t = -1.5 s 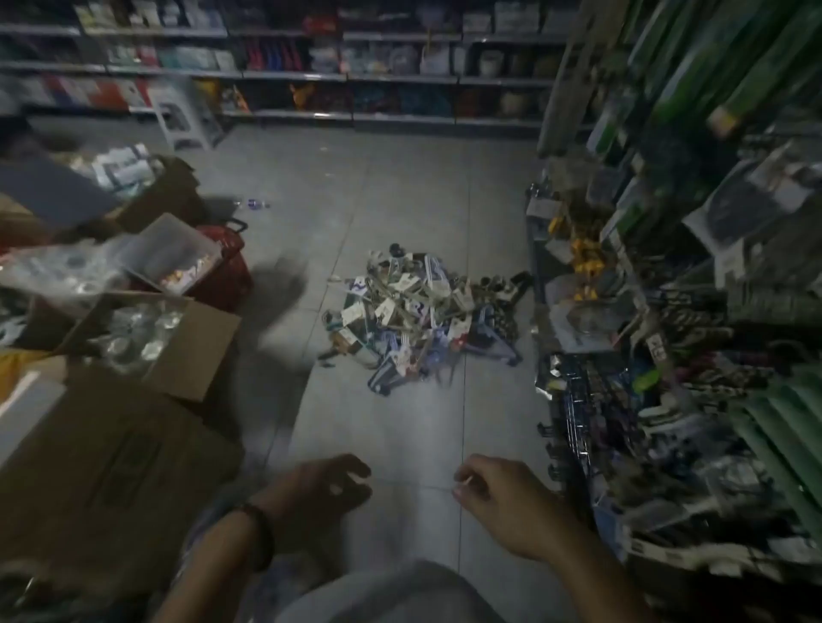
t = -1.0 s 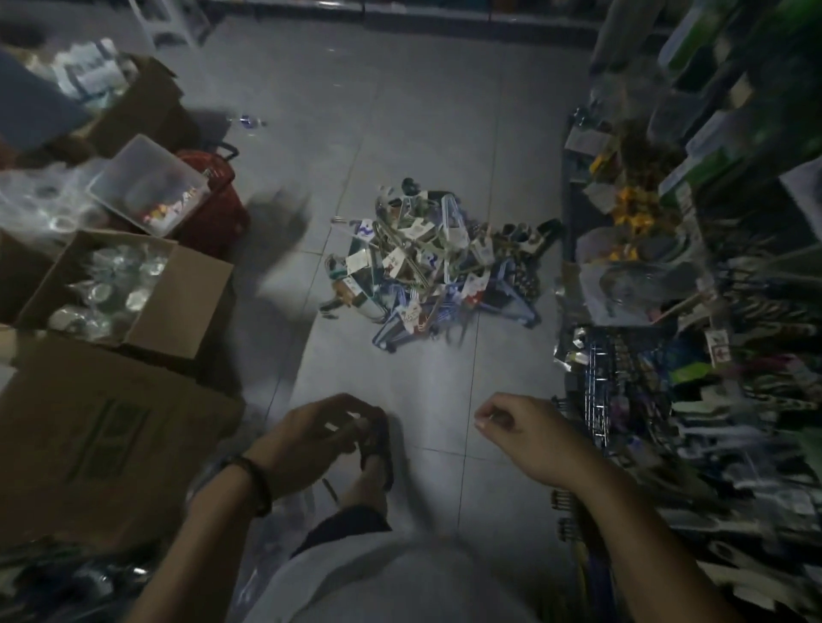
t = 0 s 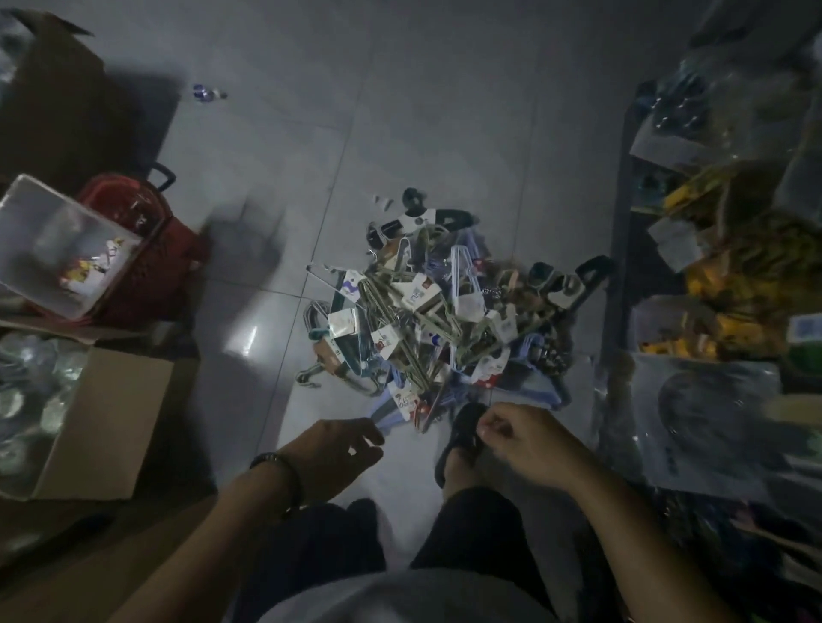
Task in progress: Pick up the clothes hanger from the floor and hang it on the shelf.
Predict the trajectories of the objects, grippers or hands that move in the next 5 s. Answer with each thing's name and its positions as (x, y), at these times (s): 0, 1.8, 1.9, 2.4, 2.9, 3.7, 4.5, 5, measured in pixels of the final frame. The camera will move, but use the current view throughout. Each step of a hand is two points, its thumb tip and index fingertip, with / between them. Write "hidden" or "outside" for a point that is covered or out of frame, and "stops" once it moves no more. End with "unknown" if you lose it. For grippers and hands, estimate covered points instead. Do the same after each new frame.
green hanger bundle: (421, 301) hidden hidden (383, 350) (387, 339) (372, 327) (395, 260) (456, 203)
green hanger bundle: (390, 340) (390, 340) (390, 340) (388, 335) (411, 365) (393, 352) (380, 244) (444, 398)
left hand: (376, 444)/(386, 435) (354, 299)/(342, 291) (366, 307)/(362, 301) (374, 367)/(383, 371) (382, 360)/(382, 360) (378, 340)/(389, 337) (356, 230)/(363, 213) (294, 41)/(231, 51)

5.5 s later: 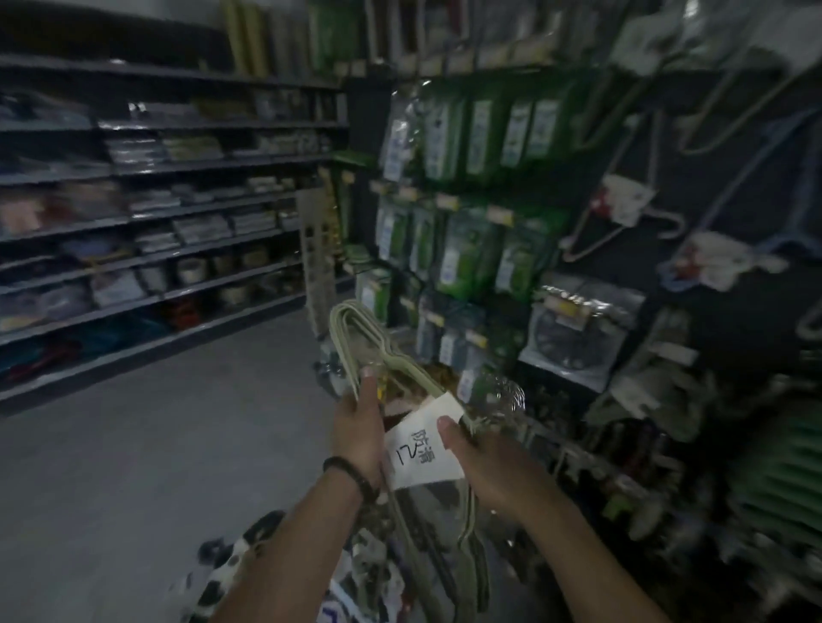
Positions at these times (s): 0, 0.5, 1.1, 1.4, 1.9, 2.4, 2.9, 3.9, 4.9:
green hanger bundle: (424, 447) outside outside outside outside outside outside outside outside
green hanger bundle: (570, 538) outside outside outside outside outside outside outside outside
left hand: (369, 366)/(385, 385) outside outside outside outside outside outside outside outside
right hand: (441, 415)/(450, 459) outside outside outside outside unknown

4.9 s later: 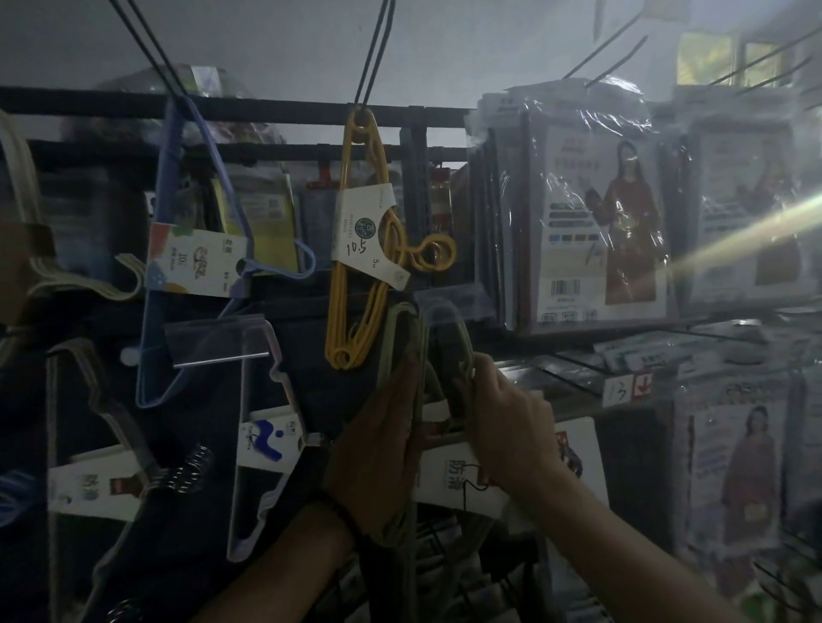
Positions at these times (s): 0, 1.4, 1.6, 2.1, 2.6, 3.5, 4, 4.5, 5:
green hanger bundle: (456, 478) (419, 427) stops
left hand: (424, 420)/(414, 359) outside unknown
right hand: (459, 384)/(470, 374) outside unknown

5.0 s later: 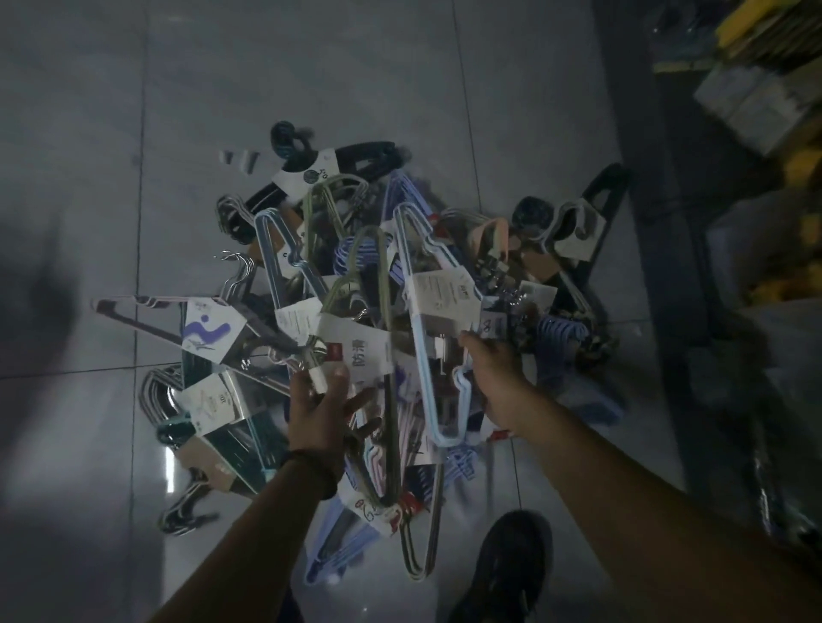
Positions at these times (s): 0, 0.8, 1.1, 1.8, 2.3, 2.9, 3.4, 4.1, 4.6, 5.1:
green hanger bundle: (360, 356) (331, 349) hidden hidden hidden hidden hidden hidden hidden hidden
pink and blue hanger bundle: (441, 302) (386, 332) (373, 353) hidden hidden hidden hidden hidden hidden hidden
left hand: (345, 372)/(336, 363) (370, 341)/(355, 357) (351, 358)/(319, 357) unknown
right hand: (458, 331)/(457, 347) (364, 408)/(352, 362) (349, 424)/(363, 373) unknown

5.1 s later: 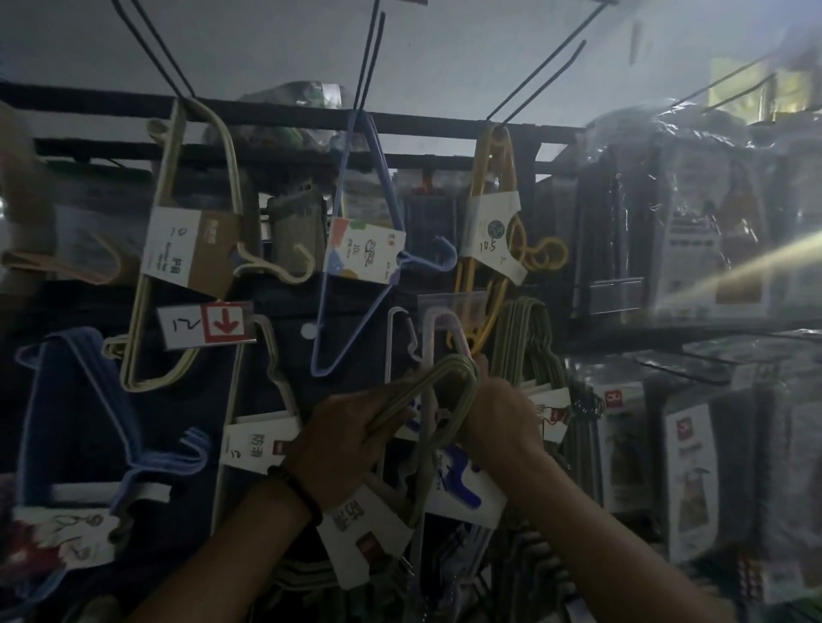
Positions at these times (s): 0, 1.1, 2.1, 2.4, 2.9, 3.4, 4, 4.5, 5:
green hanger bundle: (366, 529) (488, 532) (641, 437) (617, 424) (573, 406) (589, 451) hidden hidden hidden
pink and blue hanger bundle: (459, 482) (413, 423) (413, 423) (413, 423) (413, 423) (413, 423) hidden hidden hidden
left hand: (406, 409)/(416, 381) (452, 412)/(461, 418) (616, 458)/(603, 379) (587, 447)/(571, 380) (563, 452)/(527, 404) outside unknown
right hand: (456, 394)/(467, 378) (483, 421)/(498, 438) (617, 364)/(629, 370) (578, 360)/(582, 364) (555, 385)/(564, 369) outside unknown

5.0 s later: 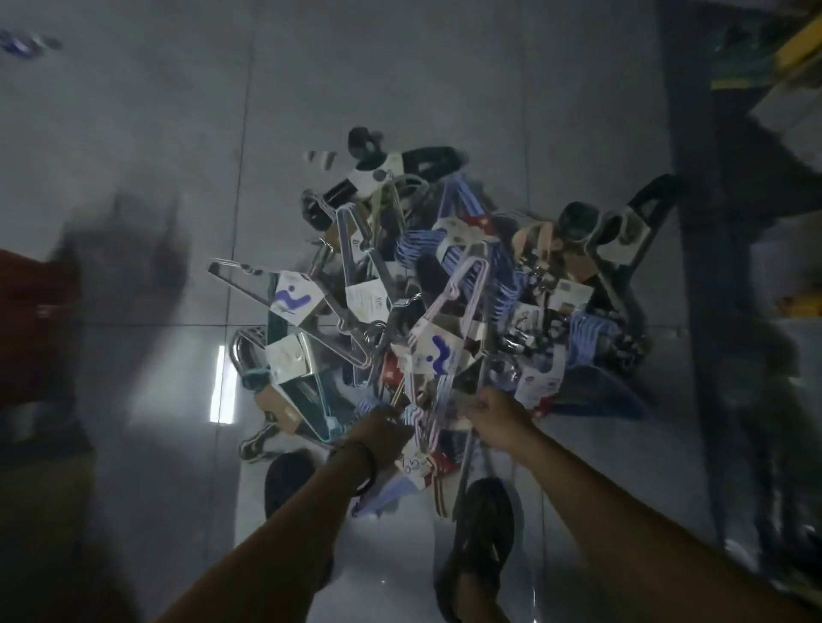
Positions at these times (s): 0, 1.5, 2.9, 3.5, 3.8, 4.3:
pink and blue hanger bundle: (437, 352) (290, 303) (282, 367) hidden hidden hidden
pink and blue hanger bundle: (295, 298) (254, 313) (271, 377) hidden hidden hidden
beige hanger bundle: (465, 409) (402, 318) (402, 318) hidden hidden hidden
left hand: (410, 429)/(402, 422) (222, 289)/(174, 283) (230, 356)/(227, 326) unknown
right hand: (458, 402)/(464, 418) (295, 280)/(306, 298) (271, 212)/(296, 193) unknown

